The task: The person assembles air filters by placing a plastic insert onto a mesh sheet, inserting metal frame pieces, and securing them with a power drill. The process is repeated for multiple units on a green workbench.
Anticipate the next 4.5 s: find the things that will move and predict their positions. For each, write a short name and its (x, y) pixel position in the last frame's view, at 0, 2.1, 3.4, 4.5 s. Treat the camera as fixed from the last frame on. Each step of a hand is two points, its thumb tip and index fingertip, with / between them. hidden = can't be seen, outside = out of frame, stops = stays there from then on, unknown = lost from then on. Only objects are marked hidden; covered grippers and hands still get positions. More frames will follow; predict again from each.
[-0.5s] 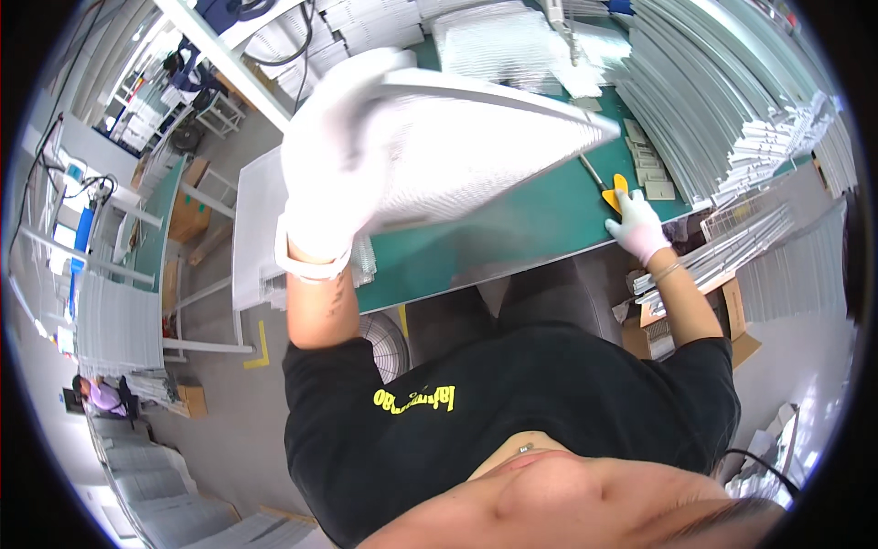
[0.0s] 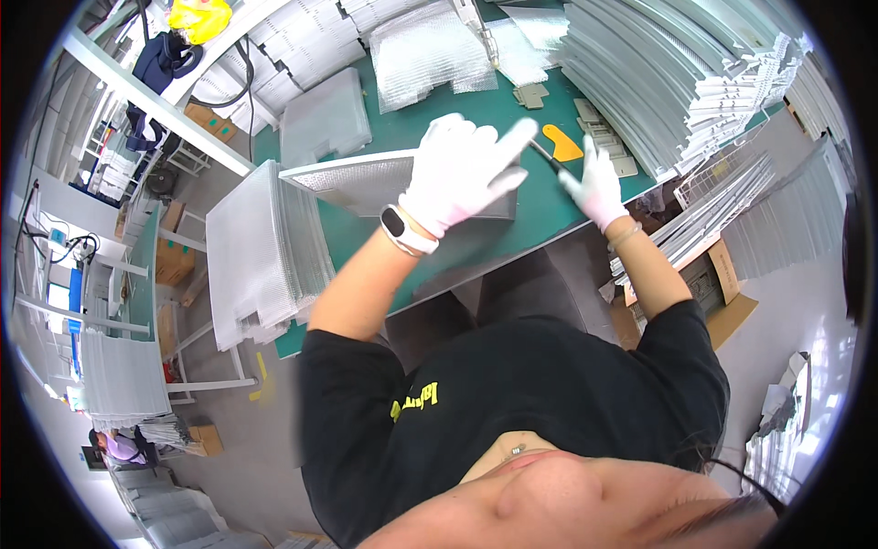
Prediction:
metal-framed mesh air filter: (398, 185) (402, 172) hidden (446, 266)
power drill with gray screw feeder: hidden hidden (402, 88) (425, 103)
left hand: (513, 172)/(518, 123) (521, 143)/(510, 144) (529, 156)/(520, 154) (397, 285)/(367, 256)

